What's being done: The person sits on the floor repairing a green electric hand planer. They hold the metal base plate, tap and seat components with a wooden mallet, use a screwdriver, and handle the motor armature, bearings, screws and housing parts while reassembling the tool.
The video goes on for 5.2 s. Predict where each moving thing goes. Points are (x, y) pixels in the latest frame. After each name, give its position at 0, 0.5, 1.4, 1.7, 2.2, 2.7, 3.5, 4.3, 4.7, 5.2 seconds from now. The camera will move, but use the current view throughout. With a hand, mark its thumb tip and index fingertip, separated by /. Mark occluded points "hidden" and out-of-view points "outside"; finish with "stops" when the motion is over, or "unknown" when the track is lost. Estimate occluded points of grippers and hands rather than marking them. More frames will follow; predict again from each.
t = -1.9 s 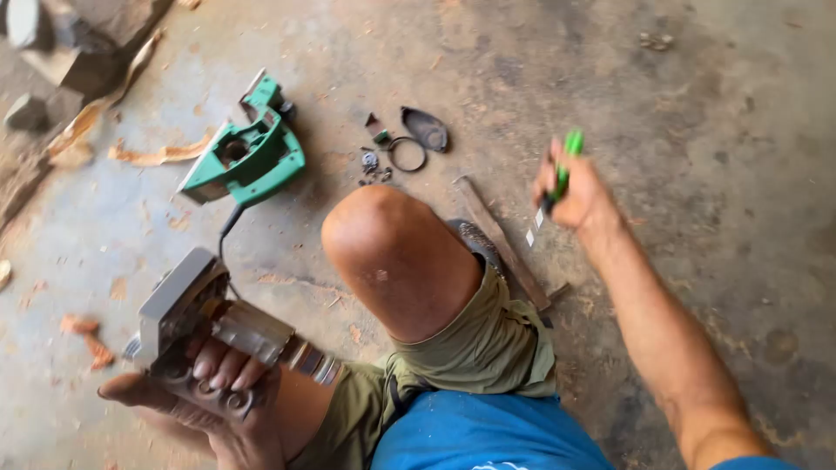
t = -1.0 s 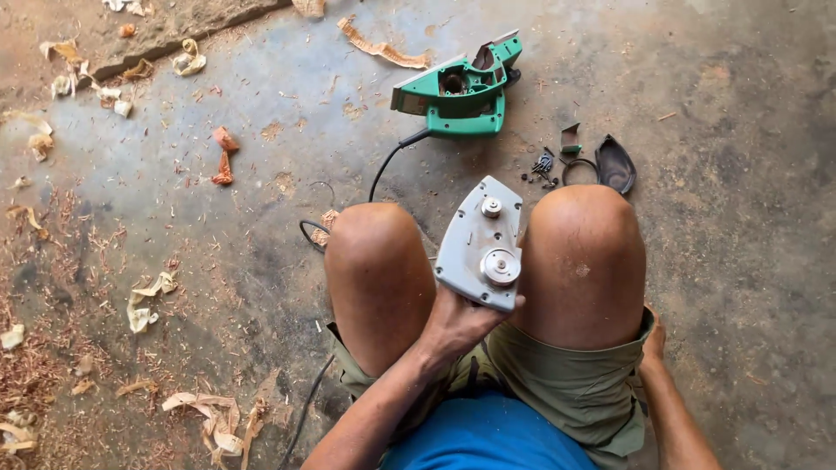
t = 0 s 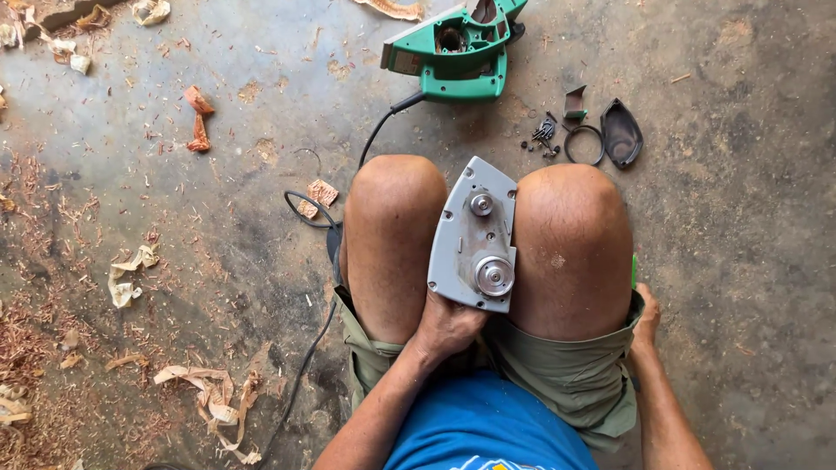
grey metal planer plate with motor armature: (473, 235) (474, 237) (474, 231) (474, 220) (472, 206) (473, 216) (441, 239) (411, 286) stops
green-handled screwdriver: (635, 274) (631, 275) (625, 277) (646, 278) (716, 223) (664, 109) (544, 78) (637, 246) (627, 219) (574, 151)
flat wooden mallet stick: hidden hidden (621, 247) (630, 261) (705, 208) (658, 183) (499, 175) (582, 329) (517, 276) (820, 359)
large silver pulley: (494, 275) (494, 276) (492, 267) (488, 260) (478, 247) (477, 252) (466, 269) (462, 303) stops
left hand: (494, 293)/(494, 260) (493, 295)/(497, 273) (450, 282)/(450, 264) (437, 271)/(443, 254) (430, 254)/(438, 243) (474, 303)/(414, 277) (505, 289)/(438, 238) (614, 357)/(682, 374) (636, 291)/(616, 218) (553, 190)/(608, 134)
right hand: (644, 282)/(624, 287) (627, 288)/(620, 291) (606, 305)/(623, 286) (632, 294)/(633, 298) (674, 240)/(683, 226) (621, 166)/(597, 151) (526, 136)/(500, 130) (662, 301)/(636, 298) (577, 280)/(585, 222) outside/(823, 238)

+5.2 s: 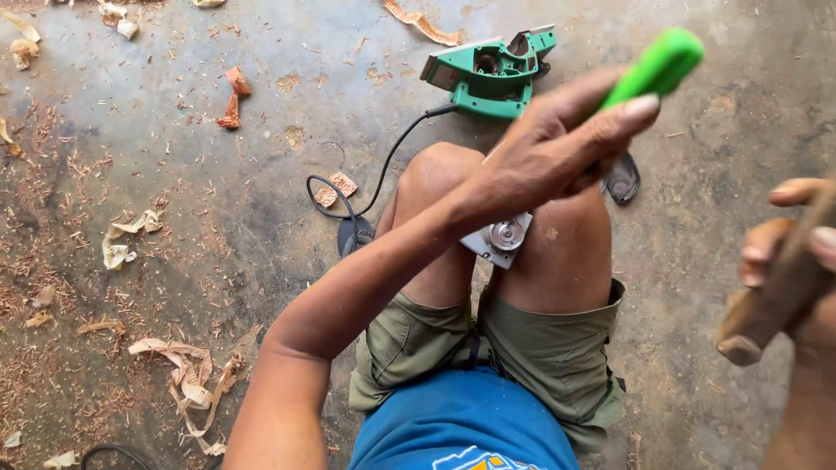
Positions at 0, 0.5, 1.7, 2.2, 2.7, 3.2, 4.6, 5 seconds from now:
green-handled screwdriver: (643, 81) (670, 151) (665, 158) (654, 151) (583, 217) (506, 245) (448, 249) (444, 244)
flat wooden mallet stick: (797, 268) (798, 327) hidden hidden (806, 386) (690, 228) (607, 247) (607, 247)
left hand: (631, 101)/(663, 78) (653, 164)/(682, 160) (658, 183)/(682, 161) (647, 178)/(670, 161) (545, 245)/(602, 198) (518, 276)/(514, 205) (469, 254)/(459, 222) (466, 252)/(457, 222)
right hand: (809, 235)/(783, 225) (783, 278)/(769, 287) unknown

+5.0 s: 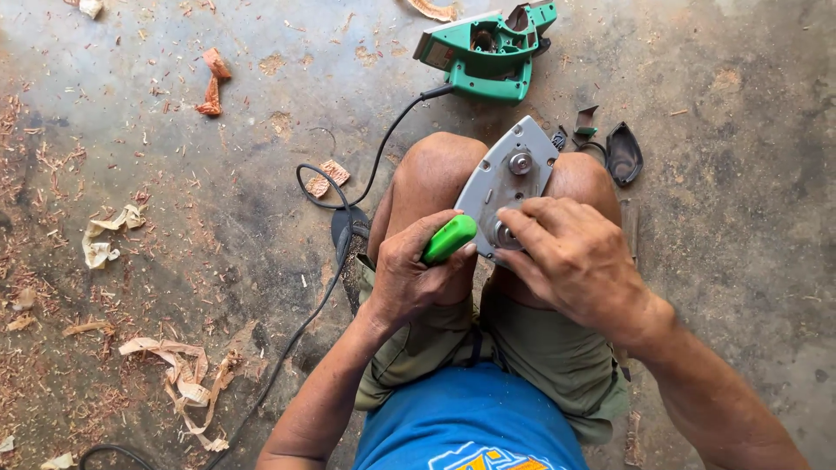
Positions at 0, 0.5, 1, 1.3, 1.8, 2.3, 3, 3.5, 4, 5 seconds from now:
grey metal planer plate with motor armature: (507, 188) (507, 188) (515, 188) (531, 183) (524, 184) (604, 169) (493, 193) (505, 195) (520, 173) (560, 173)
green-handled screwdriver: (447, 240) (449, 240) (438, 242) (427, 238) (423, 236) (496, 222) (658, 256) (650, 256) (640, 257) (640, 257)
large silver pulley: (508, 232) (511, 234) (658, 181) (644, 188) (597, 205) (613, 197) (613, 197) hidden hidden hidden
left hand: (470, 248)/(460, 215) (472, 247)/(460, 214) (466, 249)/(454, 216) (469, 241)/(455, 210) (474, 235)/(460, 208) (561, 264)/(577, 206) (474, 282)/(460, 241) (484, 255)/(493, 245) (491, 220)/(503, 218) (567, 226)/(546, 157)
right hand: (507, 260)/(510, 214) (505, 261)/(507, 214) (671, 197)/(672, 164) (648, 203)/(655, 172) (591, 207)/(601, 195) (702, 207)/(681, 191) (658, 280)/(666, 278) (659, 169)/(618, 156) (523, 86)/(516, 117) (636, 134)/(602, 149)

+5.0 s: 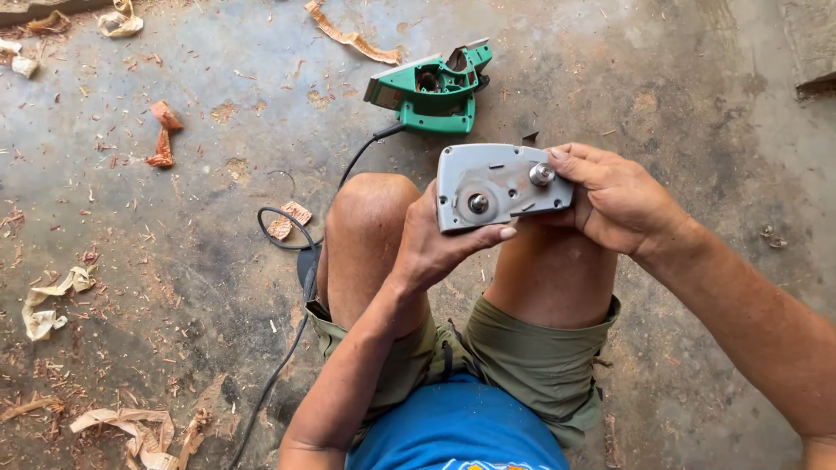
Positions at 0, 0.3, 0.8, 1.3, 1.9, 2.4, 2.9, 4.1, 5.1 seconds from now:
grey metal planer plate with motor armature: (502, 185) (491, 205) (467, 205) (494, 219) (502, 212) (497, 218) (505, 229) stops
flat wooden mallet stick: hidden hidden (577, 256) (735, 194) (765, 264) (559, 242) (693, 192) (654, 197) (695, 403)
left hand: (510, 231)/(486, 172) (483, 239)/(480, 220) (468, 235)/(465, 206) (515, 256)/(501, 231) (522, 249)/(505, 205) (521, 252)/(507, 221) (516, 269)/(507, 225) (514, 276)/(504, 243) (516, 273)/(507, 241)
right hand: (560, 146)/(534, 161) (625, 164)/(612, 136) (577, 292)/(587, 279) (700, 305)/(745, 242) (713, 326)/(670, 331) (601, 342)/(604, 282) (663, 333)/(712, 252) (666, 349)/(672, 315) (670, 377)/(661, 360)

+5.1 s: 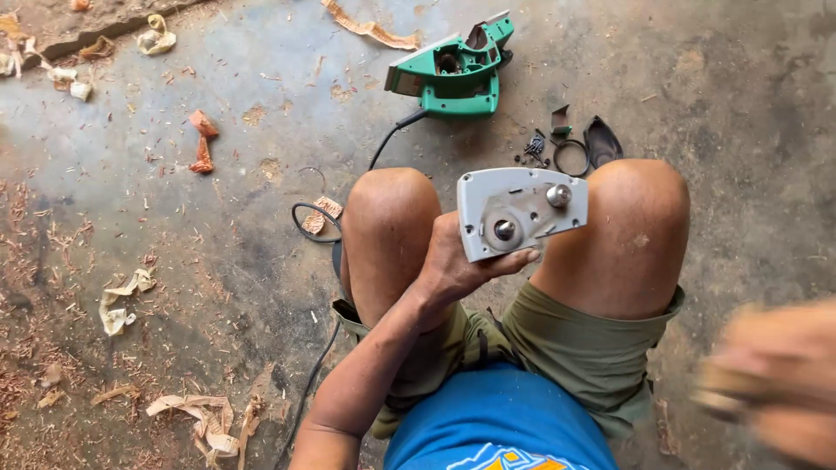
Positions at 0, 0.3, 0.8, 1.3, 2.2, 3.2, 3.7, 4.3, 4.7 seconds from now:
grey metal planer plate with motor armature: (520, 211) (519, 224) (511, 220) (532, 253) (520, 300) (527, 338) (537, 310) (545, 337) (576, 401)
flat wooden mallet stick: (745, 388) (811, 400) (623, 271) (742, 154) (651, 218) (698, 374) (700, 348) (716, 316) (766, 380)
left hand: (530, 258)/(520, 227) (530, 261)/(516, 236) (525, 261)/(517, 228) (503, 296)/(516, 282) (514, 334)/(509, 328) (494, 391)/(502, 386) (529, 335)/(529, 309) (518, 348)/(520, 282) (502, 435)/(540, 409)
right hand: (714, 361)/(704, 342) (616, 360)/(608, 287) (674, 302)/(644, 335) (635, 290)/(651, 249) (568, 333)/(588, 285) (584, 391)/(618, 346) (581, 365)/(615, 331) (647, 386)/(652, 325) (668, 397)/(655, 339)

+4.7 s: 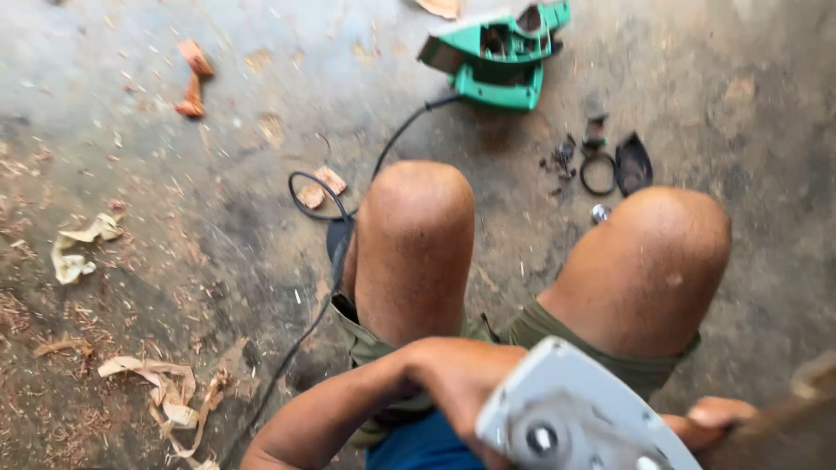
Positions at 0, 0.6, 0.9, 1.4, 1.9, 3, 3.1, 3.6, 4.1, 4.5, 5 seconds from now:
grey metal planer plate with motor armature: (585, 418) (556, 342) (554, 306) (562, 289) (562, 289) (553, 287) (553, 285) (550, 283) (548, 283) (548, 289) (543, 277)
flat wooden mallet stick: (777, 424) (715, 285) (717, 270) (734, 260) (749, 266) (729, 259) (718, 255) (706, 254) (695, 262) (710, 268) (701, 257)
left hand: (514, 451)/(559, 432) (511, 367)/(536, 339) (539, 336)/(550, 290) (540, 328)/(557, 290) (545, 339)/(558, 290) (540, 342)/(547, 283) (543, 336)/(548, 282) (543, 327)/(550, 280) (541, 333)/(546, 286) (534, 338)/(542, 289) (527, 337)/(535, 280)
right hand: (673, 422)/(664, 358) (640, 374)/(637, 330) (631, 361)/(632, 332) (619, 321)/(629, 296) (613, 341)/(631, 304) (601, 339)/(623, 297) (602, 335)/(623, 294) (604, 334)/(621, 292) (598, 338)/(618, 293) (602, 351)/(622, 304) (632, 333)/(625, 287)

